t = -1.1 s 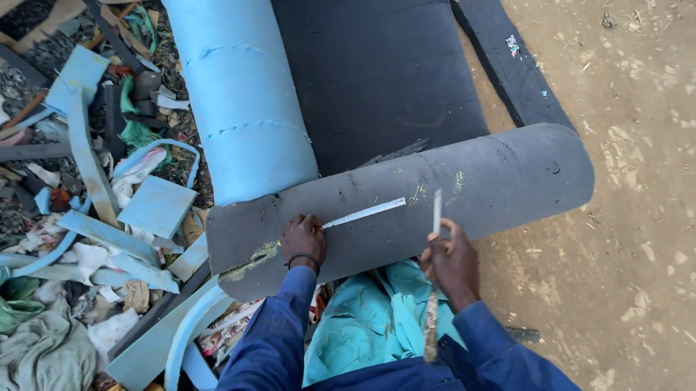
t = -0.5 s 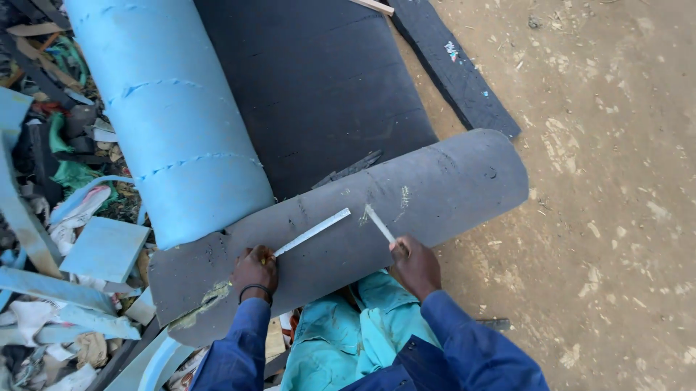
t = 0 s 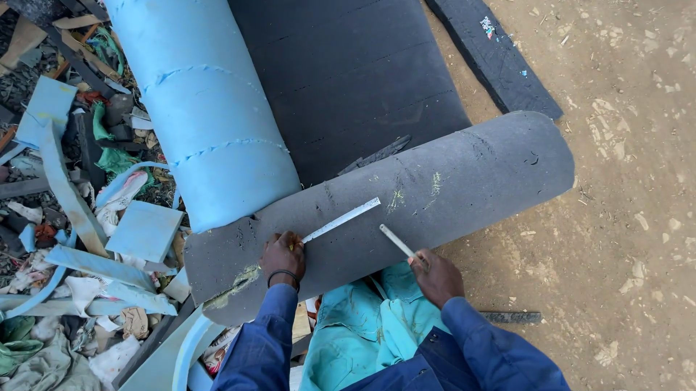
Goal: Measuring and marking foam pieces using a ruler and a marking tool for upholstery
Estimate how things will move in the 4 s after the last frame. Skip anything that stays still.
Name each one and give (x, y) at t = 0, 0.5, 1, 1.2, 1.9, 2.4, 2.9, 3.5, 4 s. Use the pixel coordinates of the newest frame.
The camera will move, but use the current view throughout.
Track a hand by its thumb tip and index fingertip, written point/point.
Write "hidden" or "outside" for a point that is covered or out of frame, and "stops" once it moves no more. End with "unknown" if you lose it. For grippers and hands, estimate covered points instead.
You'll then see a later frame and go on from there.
tape measure: (335, 223) (335, 225) (339, 228) (334, 241) (277, 287) (268, 309) (264, 283) (262, 272) (247, 279)
thin metal knife blade: (409, 252) (419, 245) (404, 268) (399, 264) (358, 269) (365, 248) (357, 267) (408, 292) (363, 296)
left hand: (299, 245)/(298, 243) (298, 246)/(297, 243) (298, 249)/(299, 244) (291, 262)/(295, 260) (244, 321)/(247, 314) (241, 335)/(248, 329) (238, 317)/(240, 310) (242, 304)/(242, 304) (216, 309)/(217, 307)
right hand: (411, 263)/(413, 261) (419, 253)/(423, 248) (402, 276)/(405, 279) (398, 270)/(402, 276) (358, 277)/(372, 279) (368, 255)/(374, 251) (359, 272)/(368, 266) (411, 297)/(417, 301) (363, 302)/(369, 308)

